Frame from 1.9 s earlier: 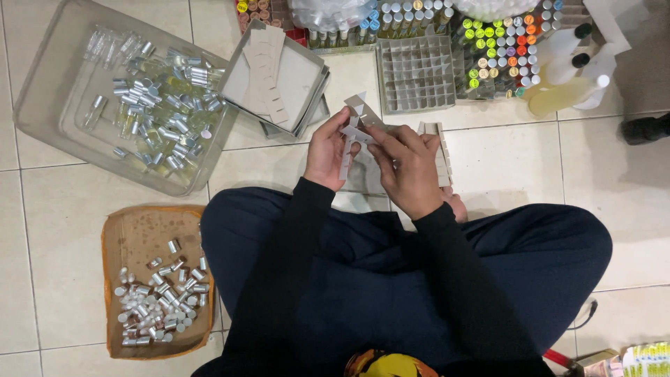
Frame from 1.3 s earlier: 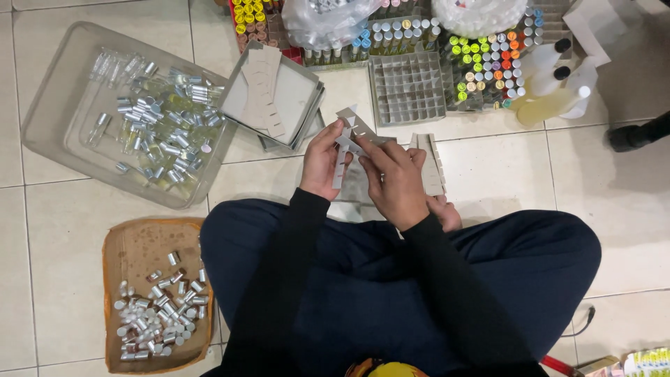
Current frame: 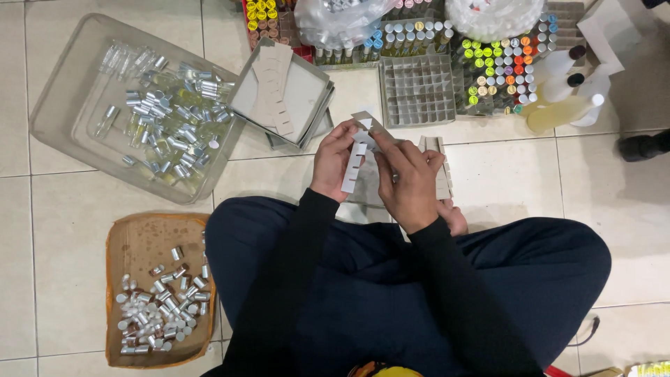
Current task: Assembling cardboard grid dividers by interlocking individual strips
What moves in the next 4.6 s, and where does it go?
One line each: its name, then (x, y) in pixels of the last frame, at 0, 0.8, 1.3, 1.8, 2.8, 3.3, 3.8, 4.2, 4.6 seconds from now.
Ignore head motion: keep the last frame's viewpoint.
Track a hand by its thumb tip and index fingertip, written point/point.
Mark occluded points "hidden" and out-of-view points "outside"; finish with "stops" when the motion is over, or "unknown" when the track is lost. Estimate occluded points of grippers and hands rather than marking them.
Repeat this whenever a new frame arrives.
interlocked cardboard divider strips: (365, 145) (364, 148) (366, 147) (366, 143) (364, 150) (370, 154) (367, 158) stops
slotted cardboard strip: hidden hidden hidden hidden (417, 148) (403, 129) (395, 140) stops
right hand: (379, 154)/(373, 134) (366, 160)/(367, 133) (371, 160)/(370, 138) (373, 159)/(366, 141) (403, 140)/(412, 138) (404, 130)/(395, 113) (378, 141)/(385, 134) stops

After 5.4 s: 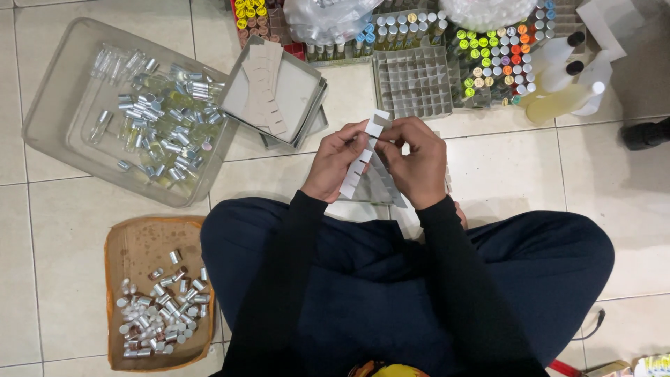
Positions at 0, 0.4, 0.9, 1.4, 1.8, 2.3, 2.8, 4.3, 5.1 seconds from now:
interlocked cardboard divider strips: (367, 155) (369, 157) (369, 160) (367, 160) (360, 154) (346, 141) (355, 147) stops
slotted cardboard strip: (392, 149) (393, 162) (385, 161) hidden hidden hidden hidden hidden hidden
slotted cardboard strip: hidden hidden hidden hidden hidden (381, 186) (390, 130) hidden hidden
left hand: (367, 136)/(375, 123) (368, 134)/(373, 122) (364, 131)/(370, 125) (364, 131)/(370, 128) (347, 122)/(354, 125) (324, 114)/(335, 121) (332, 120)/(344, 113) (345, 122)/(353, 121) (335, 120)/(341, 126)
right hand: (378, 141)/(380, 138) (375, 145)/(386, 135) (384, 128)/(382, 119) (384, 126)/(388, 116) (396, 122)/(394, 117) (367, 187)/(368, 163) (393, 136)/(394, 110) (383, 133)/(380, 122) (445, 160)/(446, 155)

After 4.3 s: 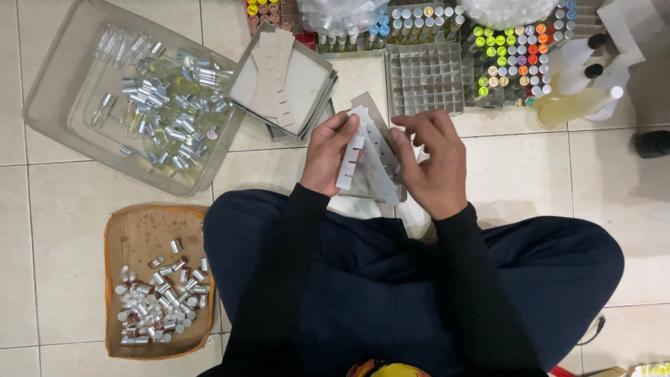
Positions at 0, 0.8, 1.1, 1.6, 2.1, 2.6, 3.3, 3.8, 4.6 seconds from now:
slotted cardboard strip: hidden (451, 166) (447, 121) (379, 150) (377, 147) (377, 156) hidden hidden hidden
left hand: (357, 117)/(365, 116) (347, 114)/(352, 121) (350, 114)/(355, 117) (353, 115)/(358, 115) (354, 118)/(360, 117) (350, 118)/(358, 120) (342, 112)/(357, 106) (361, 138)/(357, 112) (374, 145)/(371, 120)
right hand: (396, 130)/(394, 119) (453, 160)/(454, 154) (453, 123)/(455, 107) (392, 158)/(386, 144) (377, 151)/(379, 151) (368, 157)/(376, 155) (364, 162)/(369, 148) (365, 161)/(389, 142) (372, 164)/(371, 127)

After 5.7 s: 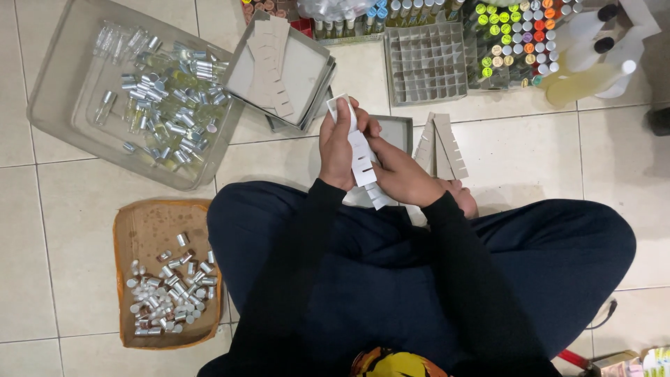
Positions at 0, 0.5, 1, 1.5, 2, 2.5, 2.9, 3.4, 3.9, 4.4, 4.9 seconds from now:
interlocked cardboard divider strips: (358, 151) (360, 135) (373, 142) (361, 138) (361, 137) (362, 130) stops
slotted cardboard strip: (451, 147) (451, 147) (451, 147) (451, 147) (452, 135) (405, 148) (397, 138) (390, 139) (399, 135) (392, 136) (386, 141)
left hand: (341, 103)/(360, 104) (354, 112)/(366, 105) (376, 116)/(387, 116) (351, 106)/(365, 108) (358, 140)/(361, 107) (362, 135)/(362, 101) (356, 134)/(355, 101) (357, 133)/(357, 101) (361, 134)/(360, 101) (360, 134)/(359, 102) (364, 137)/(364, 105)
right hand: (364, 162)/(354, 149) (371, 156)/(369, 146) (406, 109)/(393, 81) (447, 122)/(454, 112) (444, 137)/(457, 130) (406, 143)/(401, 129) (399, 138)/(395, 119) (391, 134)/(390, 117) (399, 132)/(398, 116) (391, 134)/(390, 120) (386, 139)/(386, 126)

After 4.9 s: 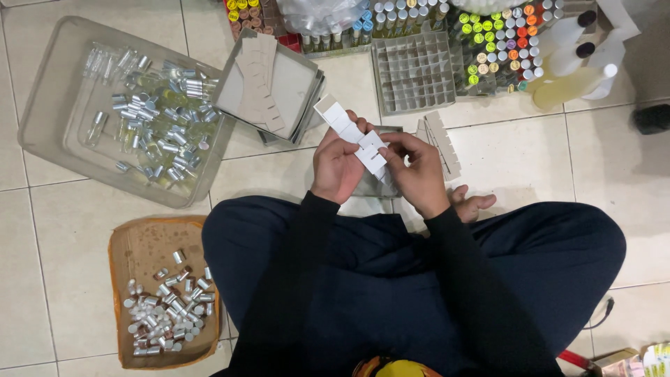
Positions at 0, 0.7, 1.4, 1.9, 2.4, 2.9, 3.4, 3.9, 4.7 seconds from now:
interlocked cardboard divider strips: (354, 137) (347, 136) (350, 141) (350, 137) (345, 131) (345, 130) (340, 127) (335, 127) (333, 129)
slotted cardboard strip: (444, 142) (444, 142) (441, 138) (465, 120) (382, 149) (378, 145) (367, 147) (361, 146) (356, 147)
left hand: (356, 150)/(355, 118) (363, 138)/(351, 115) (352, 136)/(341, 111) (349, 129)/(343, 104) (346, 123)/(341, 100) (347, 123)/(344, 100) (341, 120)/(341, 99) (331, 120)/(330, 102) (326, 119)/(328, 103)
right hand: (378, 151)/(377, 138) (372, 161)/(375, 140) (438, 142)/(451, 137) (470, 127)/(472, 125) (385, 147)/(380, 128) (386, 144)/(383, 127) (377, 150)/(374, 129) (366, 156)/(374, 134) (366, 161)/(363, 140)

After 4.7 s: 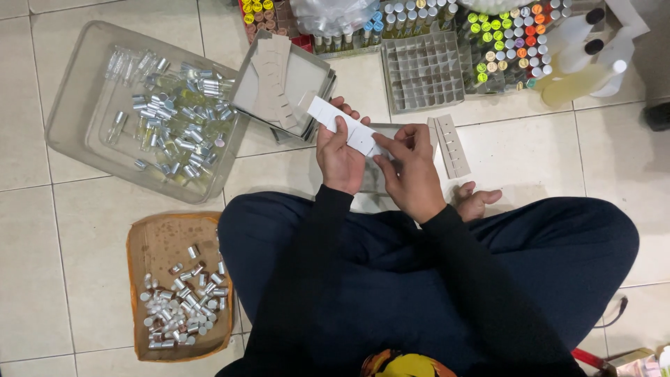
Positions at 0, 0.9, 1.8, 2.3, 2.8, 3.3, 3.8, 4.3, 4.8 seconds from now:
interlocked cardboard divider strips: (345, 126) (356, 135) (371, 147) (373, 146) (367, 131) (382, 136) stops
left hand: (339, 116)/(341, 101) (362, 127)/(351, 102) (376, 137)/(379, 93) (380, 132)/(379, 95) (360, 115)/(370, 103) (377, 123)/(374, 99) (375, 123)/(372, 100) (377, 123)/(364, 104) (382, 125)/(352, 102)
right hand: (378, 156)/(375, 136) (384, 157)/(382, 143) (392, 153)/(392, 143) (392, 145)/(396, 134) (380, 151)/(384, 131) (395, 145)/(396, 132) (388, 153)/(394, 129) (389, 150)/(392, 139) (398, 148)/(395, 139)

